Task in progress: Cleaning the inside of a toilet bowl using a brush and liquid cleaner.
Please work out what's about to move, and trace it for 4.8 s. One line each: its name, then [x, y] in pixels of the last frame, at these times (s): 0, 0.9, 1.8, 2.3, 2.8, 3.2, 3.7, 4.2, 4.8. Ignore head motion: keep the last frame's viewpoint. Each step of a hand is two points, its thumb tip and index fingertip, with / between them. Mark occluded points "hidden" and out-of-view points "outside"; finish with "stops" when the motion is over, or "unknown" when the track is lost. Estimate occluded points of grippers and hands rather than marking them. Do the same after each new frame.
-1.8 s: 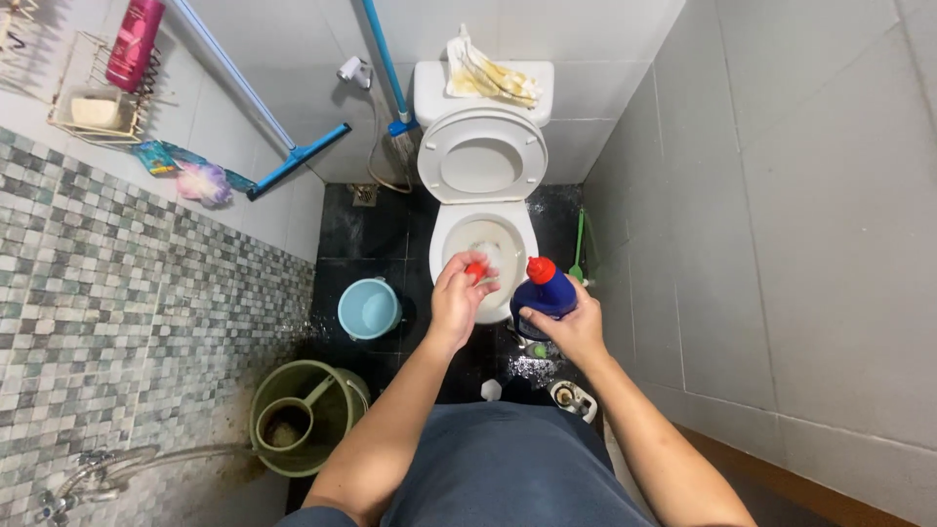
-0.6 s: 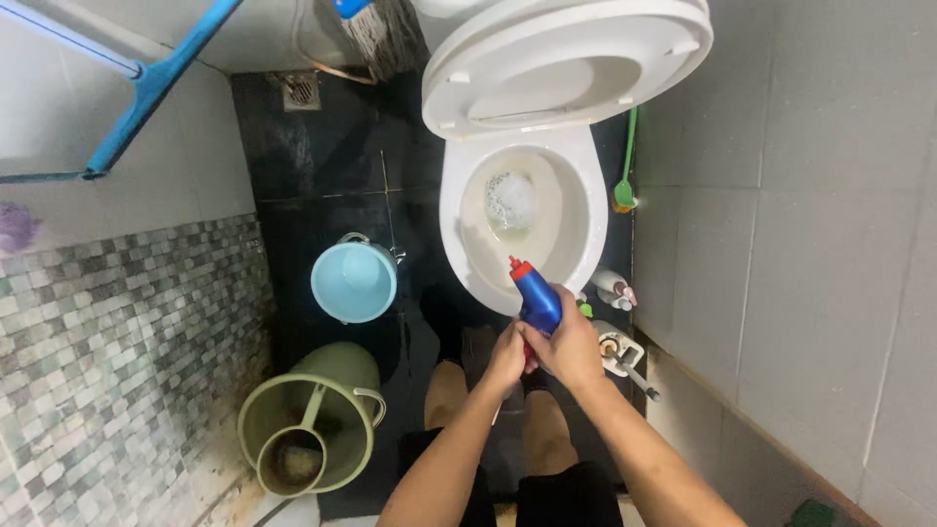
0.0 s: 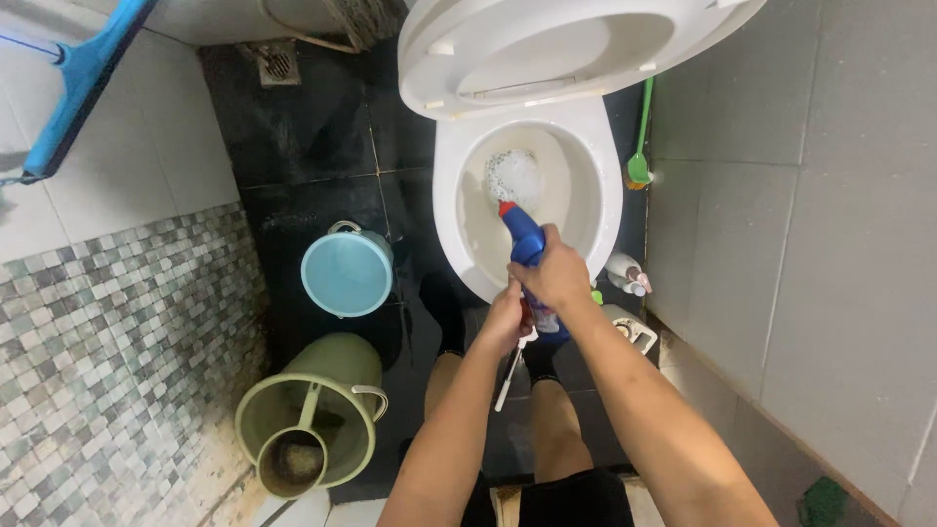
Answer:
blue toilet cleaner bottle: [536, 275] [593, 315] [589, 278] [506, 312] [585, 272] [538, 342] [533, 216] [629, 300] [483, 284]
red bottle cap: [524, 313] [576, 358] hidden hidden hidden hidden hidden hidden hidden
left hand: [511, 271]/[534, 295] [573, 313]/[584, 342] [567, 276]/[571, 304] [490, 319]/[498, 339] [566, 271]/[566, 296] [520, 338]/[527, 350] [509, 216]/[518, 233] [612, 297]/[612, 316] [466, 286]/[476, 300]
right hand: [512, 269]/[543, 234] [570, 303]/[607, 274] [567, 256]/[609, 241] [483, 299]/[516, 276] [567, 250]/[607, 237] [516, 326]/[549, 307] [506, 204]/[552, 166] [613, 280]/[652, 271] [461, 273]/[495, 249]

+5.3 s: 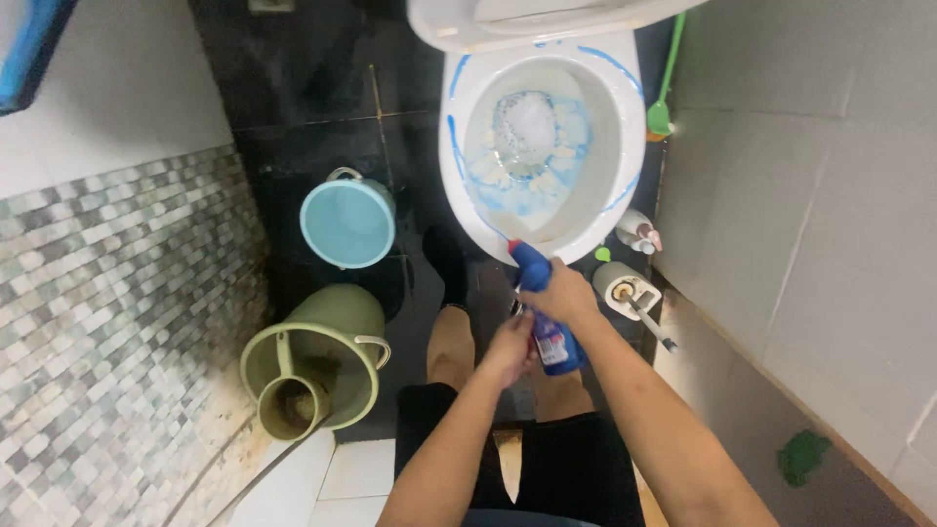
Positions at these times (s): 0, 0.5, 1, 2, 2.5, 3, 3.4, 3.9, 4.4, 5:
blue toilet cleaner bottle: [548, 310] [640, 278] [537, 310] [635, 313] [610, 331] [609, 340] [616, 340] [599, 336] [551, 303] [623, 288]
red bottle cap: hidden hidden hidden [545, 277] [579, 286] [614, 306] [616, 304] hidden hidden hidden
left hand: [529, 311]/[539, 322] [611, 290]/[601, 267] [518, 313]/[524, 314] [552, 275]/[556, 273] [580, 291]/[568, 262] [622, 313]/[600, 281] [629, 313]/[613, 289] [555, 334]/[553, 319] [541, 304]/[542, 311] [567, 290]/[574, 254]
right hand: [520, 298]/[554, 270] [625, 273]/[662, 251] [513, 303]/[539, 269] [617, 319]/[668, 288] [587, 344]/[630, 306] [585, 356]/[622, 317] [593, 354]/[629, 317] [585, 337]/[606, 298] [533, 289]/[563, 255] [614, 292]/[651, 252]

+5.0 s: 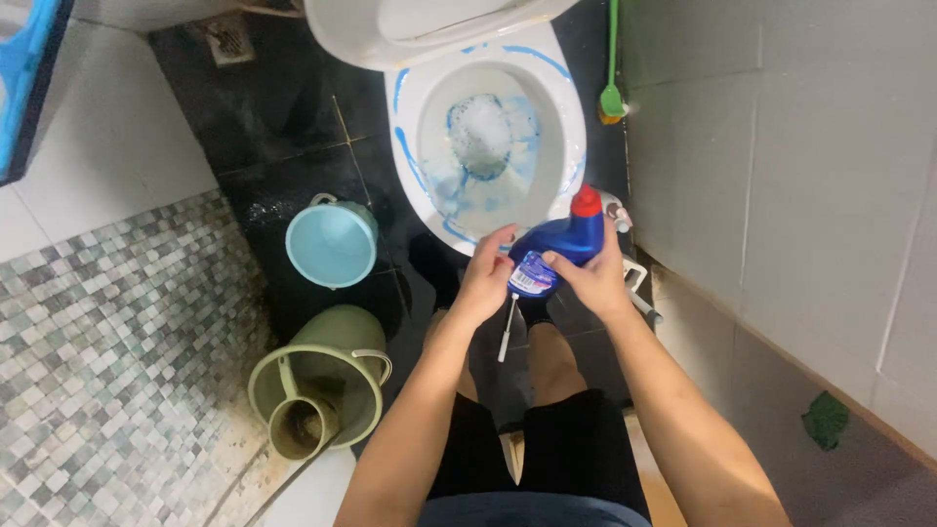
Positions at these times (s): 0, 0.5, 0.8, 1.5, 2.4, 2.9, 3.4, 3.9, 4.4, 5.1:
blue toilet cleaner bottle: [556, 252] [619, 342] [774, 524] outside hidden hidden hidden hidden hidden hidden
red bottle cap: hidden [656, 279] outside hidden hidden hidden hidden hidden hidden hidden
left hand: [510, 262]/[513, 227] [661, 295]/[646, 250] outside unknown
right hand: [548, 256]/[577, 213] [601, 356]/[657, 282] outside/[852, 424] unknown

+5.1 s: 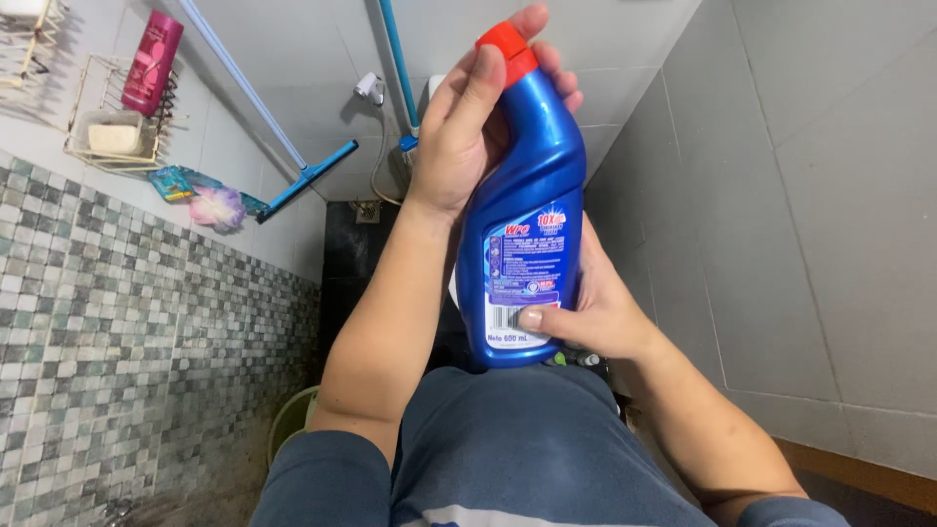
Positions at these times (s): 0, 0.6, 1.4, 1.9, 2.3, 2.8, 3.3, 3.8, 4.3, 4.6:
red bottle cap: [502, 41] [503, 34] [475, 29] [489, 24] [496, 21] [494, 22] [490, 33] stops
left hand: [484, 55]/[538, 26] [477, 52]/[540, 17] [449, 45]/[501, 10] [453, 35]/[504, 23] [452, 34]/[511, 20] [454, 32]/[508, 18] [455, 46]/[505, 30] [460, 54]/[504, 37] [473, 59]/[513, 28] [476, 55]/[519, 28]
right hand: [522, 317]/[537, 192] [521, 314]/[541, 190] [512, 358]/[519, 245] [515, 351]/[522, 251] [513, 350]/[523, 244] [514, 349]/[521, 247] [513, 342]/[519, 254] [510, 343]/[514, 251] stops

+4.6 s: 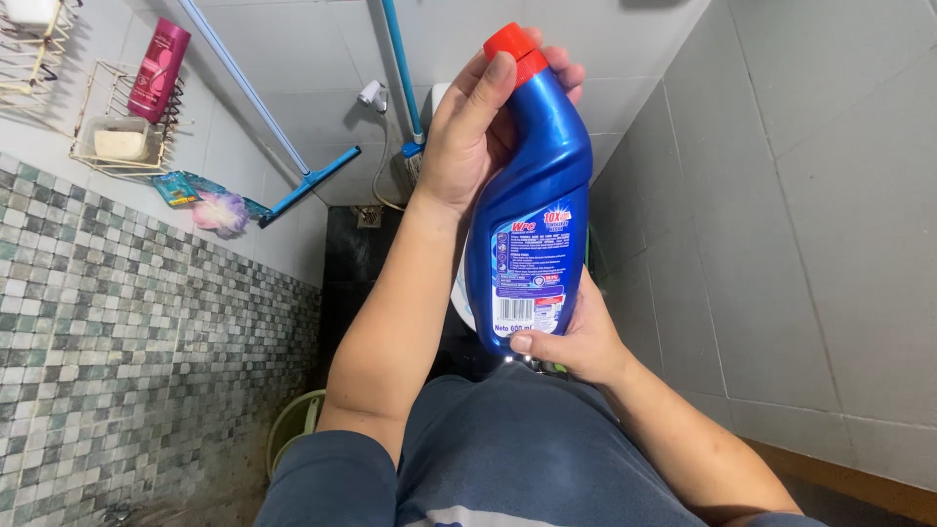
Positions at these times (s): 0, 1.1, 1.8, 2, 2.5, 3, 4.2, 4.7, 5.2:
blue toilet cleaner bottle: [529, 220] [528, 219] [535, 227] [557, 233] [582, 254] [559, 266] [523, 284] [506, 284] [487, 266]
red bottle cap: [508, 42] [512, 42] [508, 92] [544, 112] [597, 168] [548, 194] hidden hidden hidden
left hand: [497, 61]/[539, 36] [482, 51]/[546, 52] [534, 90]/[555, 107] [549, 114]/[583, 108] [612, 179]/[628, 176] [575, 189]/[574, 191] [463, 192]/[465, 190] [467, 290]/[473, 280] [460, 296]/[464, 286]
right hand: [516, 340]/[524, 251] [514, 334]/[524, 250] [516, 312]/[530, 258] [542, 306]/[539, 270] [555, 286]/[567, 252] [536, 281]/[561, 250] [507, 292]/[529, 268] [497, 280]/[509, 274] [479, 259]/[490, 260]

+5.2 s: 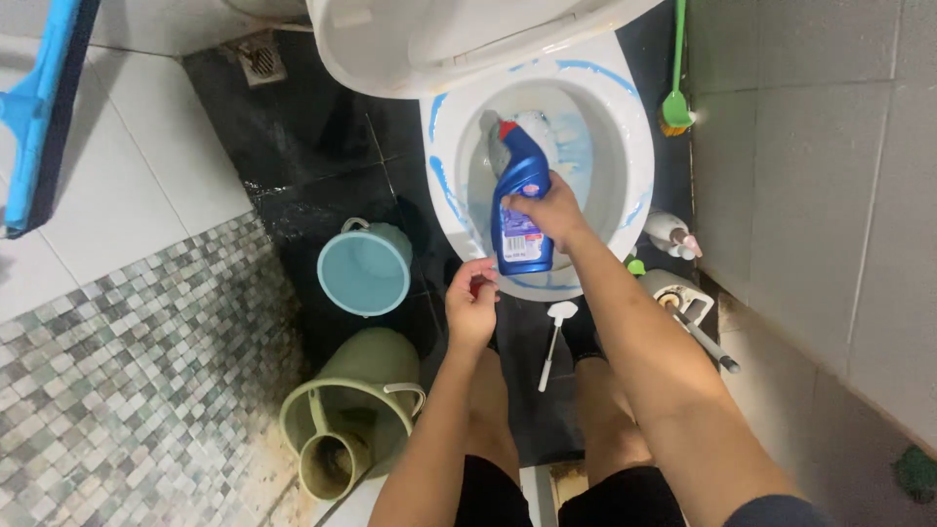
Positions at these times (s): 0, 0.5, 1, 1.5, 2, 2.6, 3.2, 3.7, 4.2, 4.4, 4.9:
blue toilet cleaner bottle: [523, 205] [565, 267] [608, 174] [544, 257] [616, 287] [613, 331] [660, 340] [676, 330] [667, 319] [683, 313] [708, 226]
red bottle cap: hidden hidden hidden hidden [528, 264] [605, 302] [679, 315] [703, 305] [701, 298] [703, 291] [744, 213]
left hand: [491, 284]/[493, 263] [520, 289]/[522, 264] [539, 294]/[542, 265] [536, 321]/[535, 313] [535, 274]/[522, 253] [624, 306]/[609, 292] [690, 326]/[694, 289] [707, 310]/[714, 277] [696, 300]/[715, 272] [709, 303]/[724, 259] [720, 276]/[711, 209]
right hand: [506, 203]/[524, 183] [550, 276]/[555, 241] [600, 182]/[623, 147] [526, 264]/[532, 233] [602, 309]/[614, 265] [589, 354]/[604, 316] [633, 358]/[660, 316] [647, 344]/[678, 305] [636, 339]/[662, 294] [647, 325]/[677, 279] [686, 231]/[724, 223]

